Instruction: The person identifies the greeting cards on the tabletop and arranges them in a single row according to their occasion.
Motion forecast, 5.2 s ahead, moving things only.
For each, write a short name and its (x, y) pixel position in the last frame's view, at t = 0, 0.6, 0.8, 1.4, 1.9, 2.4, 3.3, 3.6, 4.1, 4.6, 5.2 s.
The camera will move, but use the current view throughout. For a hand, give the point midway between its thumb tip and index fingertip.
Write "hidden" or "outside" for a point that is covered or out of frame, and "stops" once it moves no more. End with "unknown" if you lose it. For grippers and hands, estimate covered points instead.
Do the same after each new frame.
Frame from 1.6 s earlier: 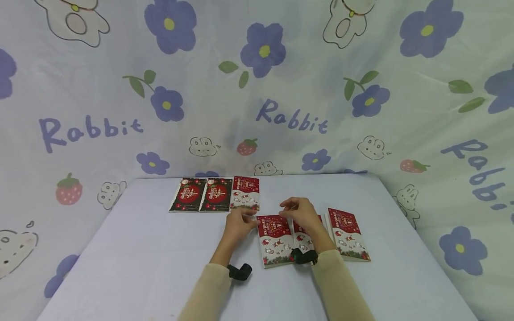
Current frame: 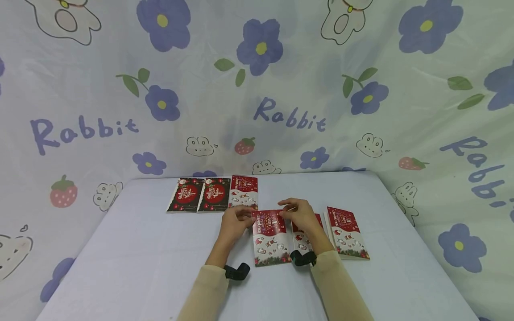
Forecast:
red and white Christmas card: (271, 236) (272, 237) (273, 237) (279, 226) (280, 224) (268, 215) (262, 212) (263, 212) (265, 211) (269, 200) (274, 188)
left hand: (246, 216) (247, 217) (247, 215) (256, 217) (260, 223) (248, 215) (241, 211) (242, 211) (243, 209) (247, 201) (254, 187)
right hand: (271, 209) (271, 211) (271, 210) (282, 202) (284, 202) (277, 199) (267, 209) (268, 210) (269, 209) (272, 198) (277, 187)

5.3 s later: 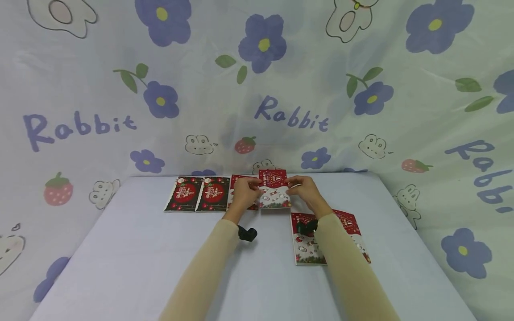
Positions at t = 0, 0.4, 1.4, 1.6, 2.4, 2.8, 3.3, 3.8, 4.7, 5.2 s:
left hand: (254, 187) (254, 189) (254, 192) (254, 192) (255, 195) (255, 196) (256, 193) (258, 194) (281, 215) (288, 223)
right hand: (278, 187) (276, 189) (274, 193) (274, 193) (274, 193) (274, 194) (274, 193) (276, 191) (300, 205) (309, 214)

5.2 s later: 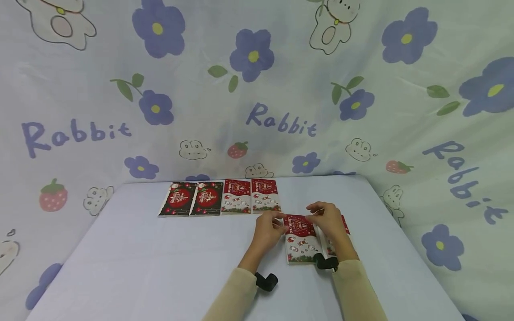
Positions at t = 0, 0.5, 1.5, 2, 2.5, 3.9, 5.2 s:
red and white Christmas card: (303, 238) (303, 238) (301, 238) (301, 237) (298, 236) (286, 221) (292, 214)
left hand: (279, 223) (281, 226) (280, 228) (278, 225) (273, 221) (263, 211) (270, 214)
right hand: (299, 214) (300, 217) (301, 219) (301, 215) (297, 213) (289, 216) (295, 210)

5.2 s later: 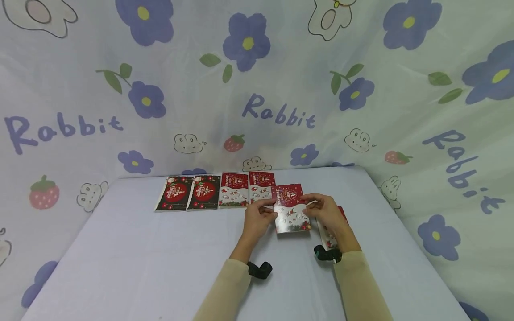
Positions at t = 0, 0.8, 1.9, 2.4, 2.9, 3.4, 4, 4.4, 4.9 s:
red and white Christmas card: (291, 208) (293, 196) (293, 184) stops
left hand: (268, 208) (272, 197) (274, 183) (273, 186) (273, 187) (273, 189) (273, 189) (275, 186) (279, 188)
right hand: (294, 205) (298, 194) (294, 182) (292, 184) (292, 184) (292, 185) (292, 186) (292, 186) (294, 182)

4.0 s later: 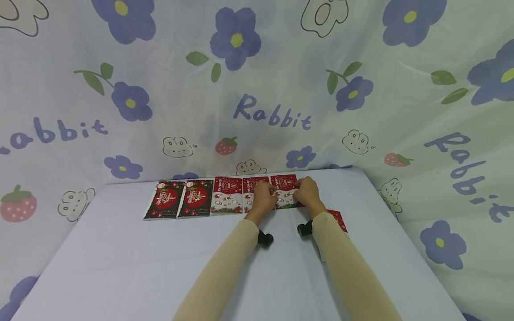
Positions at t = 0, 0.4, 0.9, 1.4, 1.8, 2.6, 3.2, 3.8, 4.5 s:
red and white Christmas card: (337, 224) (337, 224) (337, 224) (337, 224) (337, 224) (337, 224) (335, 245) stops
left hand: (268, 194) (270, 191) (274, 193) (279, 206) (290, 215) (308, 220) (309, 221) (307, 220) (303, 219)
right hand: (288, 190) (288, 190) (290, 186) (300, 194) (314, 198) (335, 211) (329, 214) (331, 211) (328, 209)

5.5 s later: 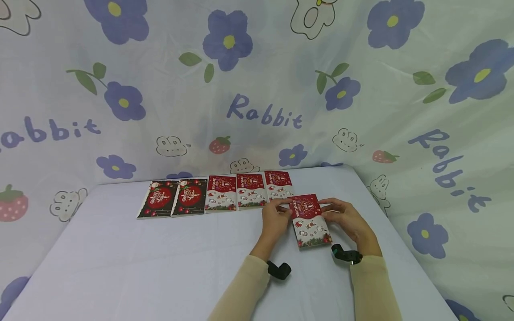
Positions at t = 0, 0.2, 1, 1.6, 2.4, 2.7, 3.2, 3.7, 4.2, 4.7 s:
red and white Christmas card: (309, 220) (308, 219) (311, 214) (313, 212) (311, 210) (310, 201) (311, 187) (307, 182) stops
left hand: (284, 207) (282, 206) (288, 207) (293, 213) (290, 211) (289, 203) (291, 189) (288, 186) (289, 190) (285, 196)
right hand: (314, 209) (311, 211) (315, 211) (317, 208) (316, 205) (315, 198) (314, 184) (309, 180) (309, 184) (308, 187)

